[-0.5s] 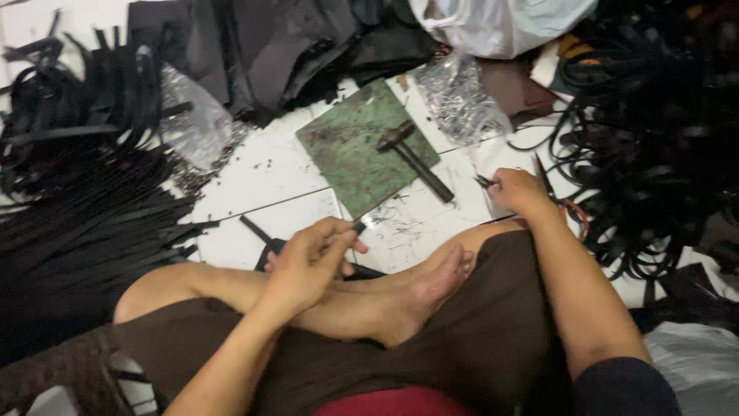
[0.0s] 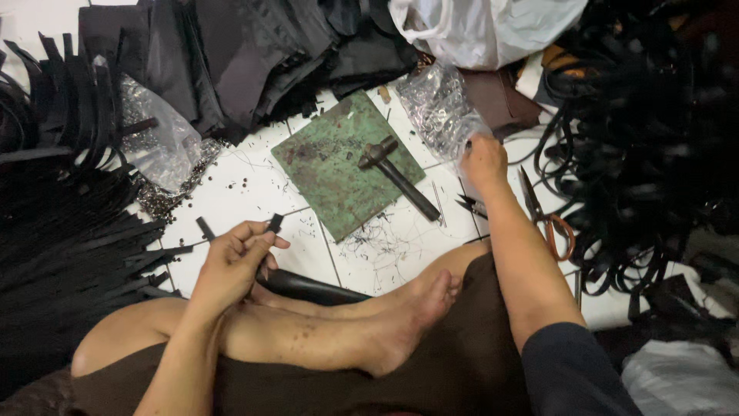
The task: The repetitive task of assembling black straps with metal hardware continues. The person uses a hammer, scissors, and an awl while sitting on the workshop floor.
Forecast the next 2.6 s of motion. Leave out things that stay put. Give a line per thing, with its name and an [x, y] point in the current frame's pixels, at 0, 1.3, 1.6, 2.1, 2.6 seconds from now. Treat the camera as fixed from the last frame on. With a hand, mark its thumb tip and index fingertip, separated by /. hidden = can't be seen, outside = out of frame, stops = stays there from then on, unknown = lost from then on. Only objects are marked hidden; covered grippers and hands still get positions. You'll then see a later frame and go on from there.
black strap: [275, 224] [310, 262] [322, 260] [319, 265] [311, 264]
small metal hardware ring: hidden [337, 246] [315, 263] [323, 258] [331, 254]
left hand: [271, 236]/[278, 230] [300, 272]/[311, 270] [305, 273]/[315, 272] [310, 266]/[317, 272] [312, 270]/[322, 267]
right hand: [468, 151]/[471, 148] [343, 242]/[345, 233] [331, 252]/[331, 241] [327, 260]/[325, 252] [334, 261]/[332, 250]

